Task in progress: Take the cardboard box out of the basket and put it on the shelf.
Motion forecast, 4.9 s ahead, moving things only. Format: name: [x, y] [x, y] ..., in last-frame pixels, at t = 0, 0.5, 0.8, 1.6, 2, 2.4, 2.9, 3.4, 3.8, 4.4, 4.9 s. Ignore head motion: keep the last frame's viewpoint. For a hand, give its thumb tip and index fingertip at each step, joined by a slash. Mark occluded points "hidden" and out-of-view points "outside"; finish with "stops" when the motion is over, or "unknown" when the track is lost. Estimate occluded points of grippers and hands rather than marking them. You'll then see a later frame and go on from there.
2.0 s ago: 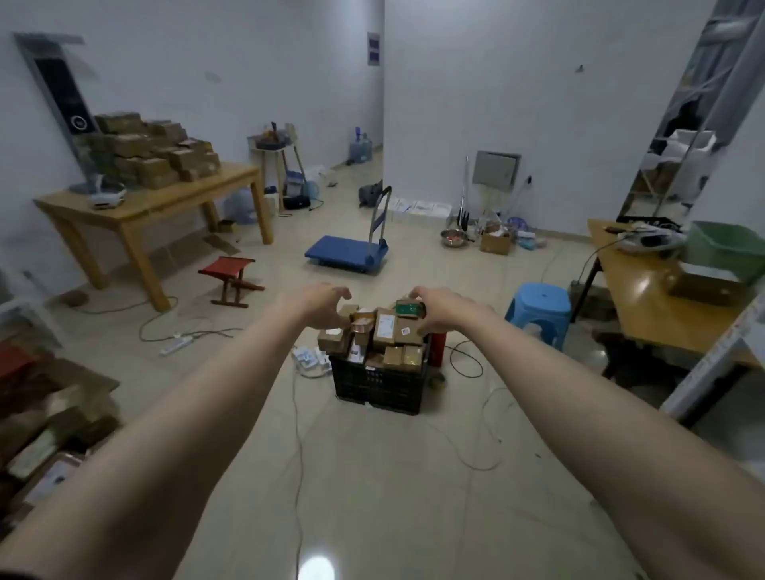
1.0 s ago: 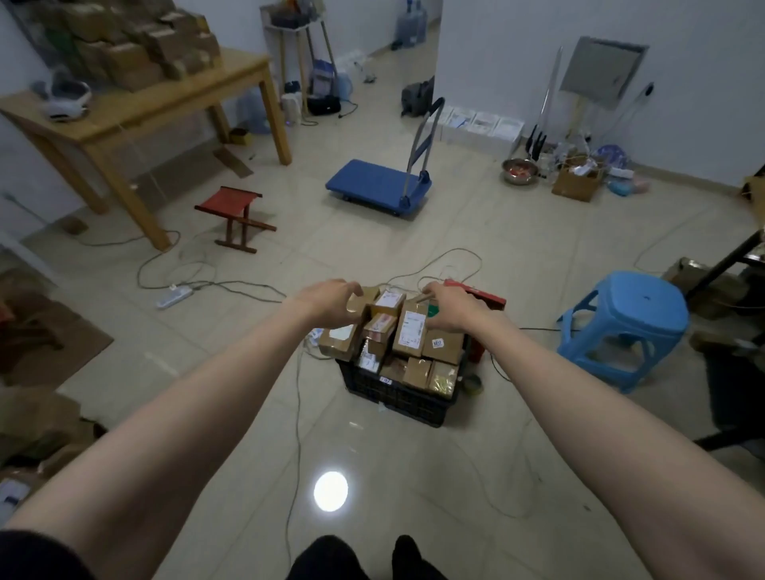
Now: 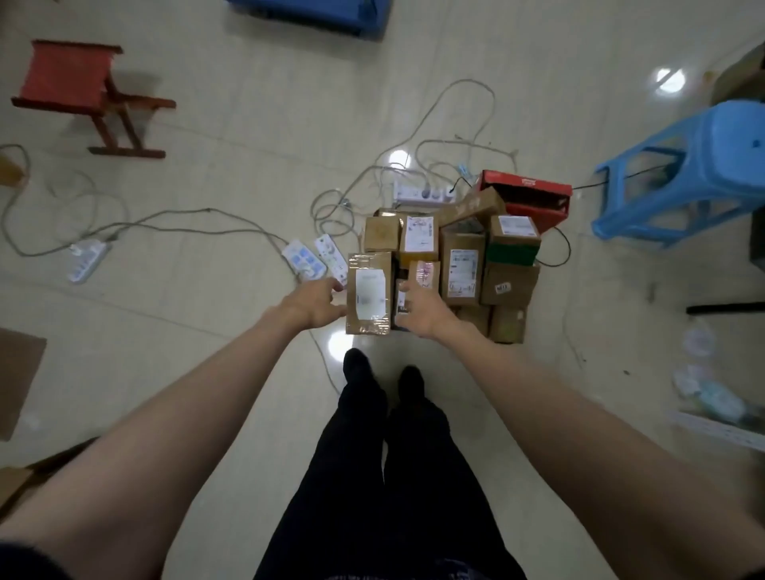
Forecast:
brown cardboard box marked 4-2-3: [369, 293] [369, 293] [371, 293] [363, 276] [414, 224] [550, 207] outside outside hidden hidden hidden
left hand: [350, 307]/[339, 287] [352, 307]/[337, 290] [359, 308]/[348, 295] [354, 307]/[344, 273] [393, 292]/[383, 198] [532, 261]/[549, 153] outside unknown
right hand: [391, 322]/[397, 293] [362, 315]/[385, 291] [375, 313]/[400, 286] [379, 300]/[387, 271] [421, 302]/[464, 206] [568, 280]/[643, 190] outside outside unknown

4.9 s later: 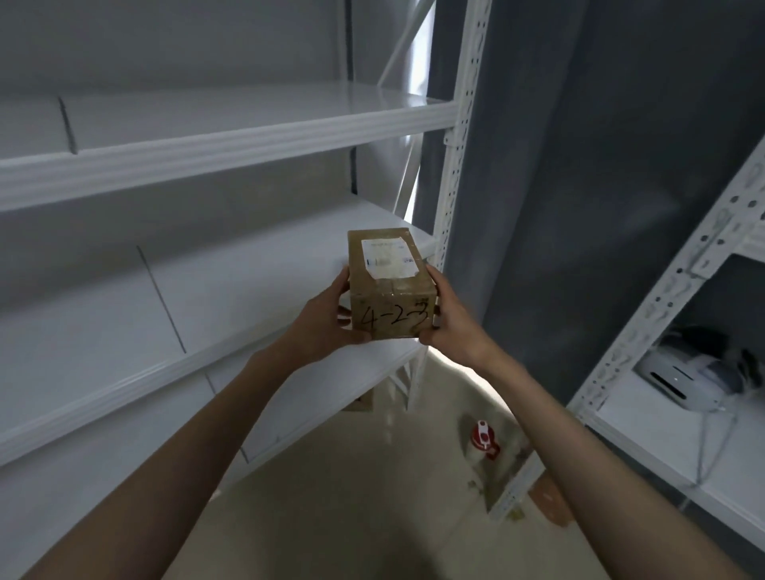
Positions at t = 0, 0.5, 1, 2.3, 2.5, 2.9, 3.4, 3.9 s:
brown cardboard box marked 4-2-3: [391, 282] [408, 238] [387, 226] [371, 220] stops
left hand: [371, 338]/[352, 263] [408, 266]/[387, 222] [394, 252]/[374, 217] [314, 307]/[297, 279] [242, 390]/[215, 353] outside unknown
right hand: [417, 335]/[416, 267] [431, 260]/[431, 225] [413, 235]/[406, 216] [359, 285]/[340, 271] [293, 339]/[259, 328] outside outside unknown

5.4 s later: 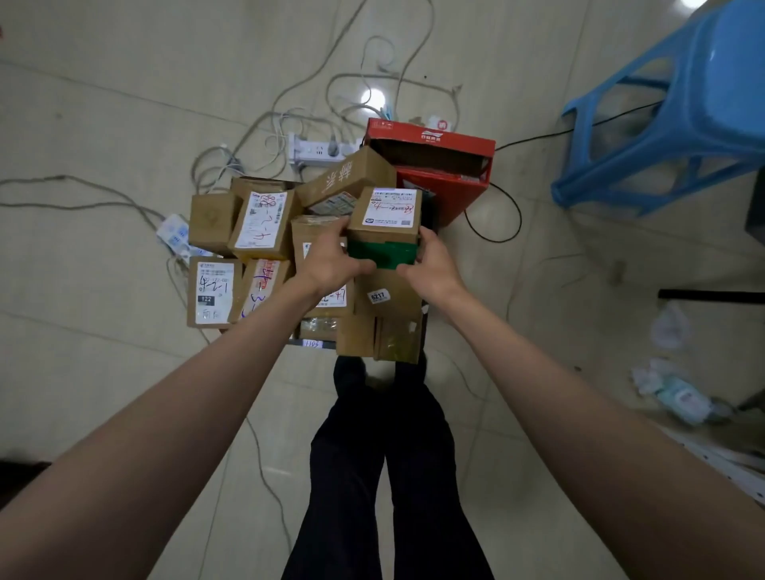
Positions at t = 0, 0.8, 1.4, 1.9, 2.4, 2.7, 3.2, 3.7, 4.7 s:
cardboard box with green tape: [385, 225] outside hidden hidden hidden hidden hidden hidden hidden
left hand: [373, 264]/[357, 218] outside unknown
right hand: [393, 270]/[404, 229] outside unknown

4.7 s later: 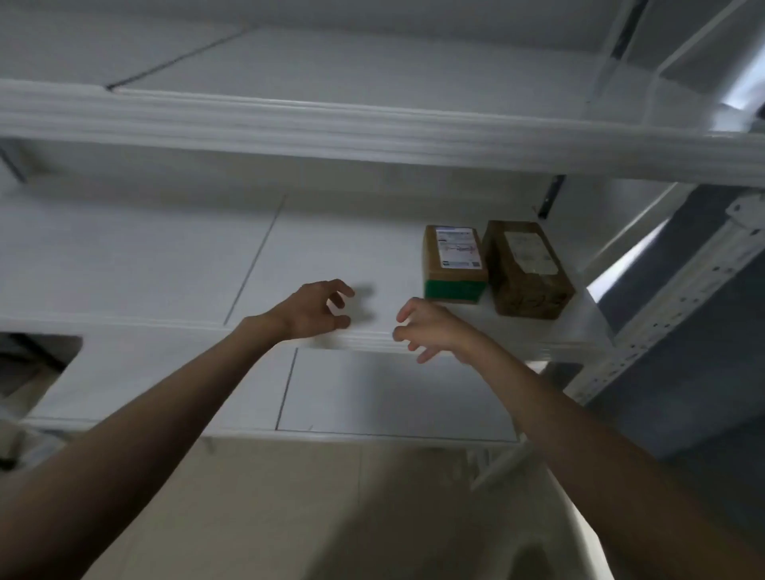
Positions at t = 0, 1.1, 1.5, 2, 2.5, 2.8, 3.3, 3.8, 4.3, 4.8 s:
left hand: [349, 323]/[352, 299] outside unknown
right hand: [396, 335]/[400, 322] outside outside outside outside outside outside outside outside outside

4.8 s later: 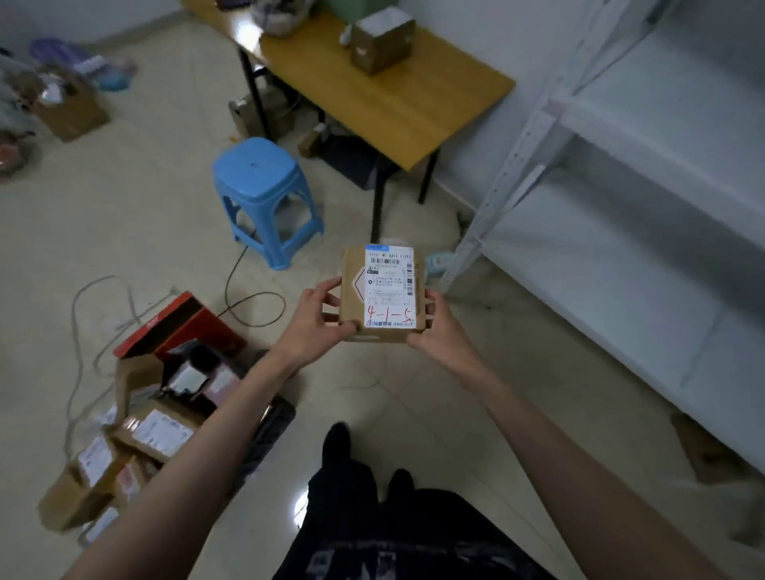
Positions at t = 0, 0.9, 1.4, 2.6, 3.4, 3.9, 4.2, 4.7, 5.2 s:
cardboard box labeled 4-1-5: [382, 292] outside outside outside outside outside stops
left hand: [355, 326]/[344, 279] outside outside outside outside outside outside outside outside/[758, 471]
right hand: [397, 336]/[415, 292] outside outside outside outside outside outside outside outside

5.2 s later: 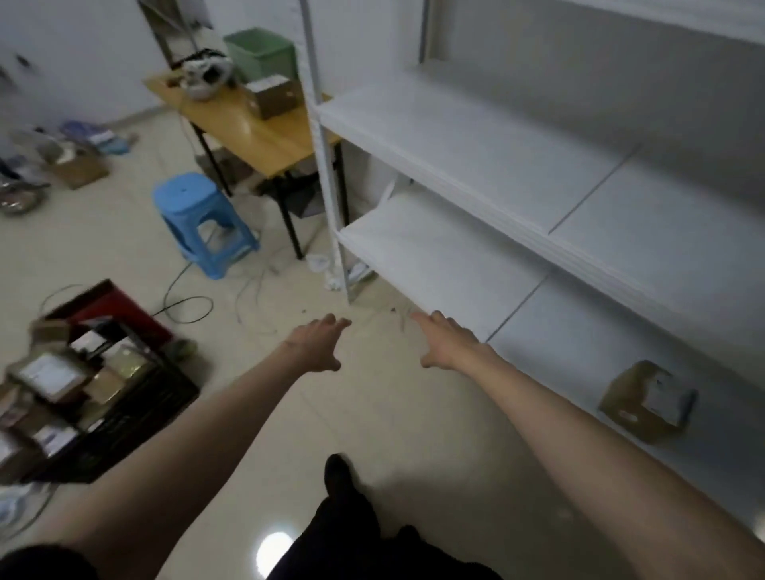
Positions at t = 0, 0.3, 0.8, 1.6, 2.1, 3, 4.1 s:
narrow cardboard box with red-printed tape: [14, 407] [14, 407] [14, 407] [14, 407] [14, 407] outside [60, 207]
left hand: [339, 366]/[349, 317] [206, 382]/[204, 333] outside outside outside outside outside/[1, 176]
right hand: [425, 363]/[413, 312] [287, 358]/[267, 316] [85, 379]/[66, 348] outside outside outside [19, 205]/[23, 202]

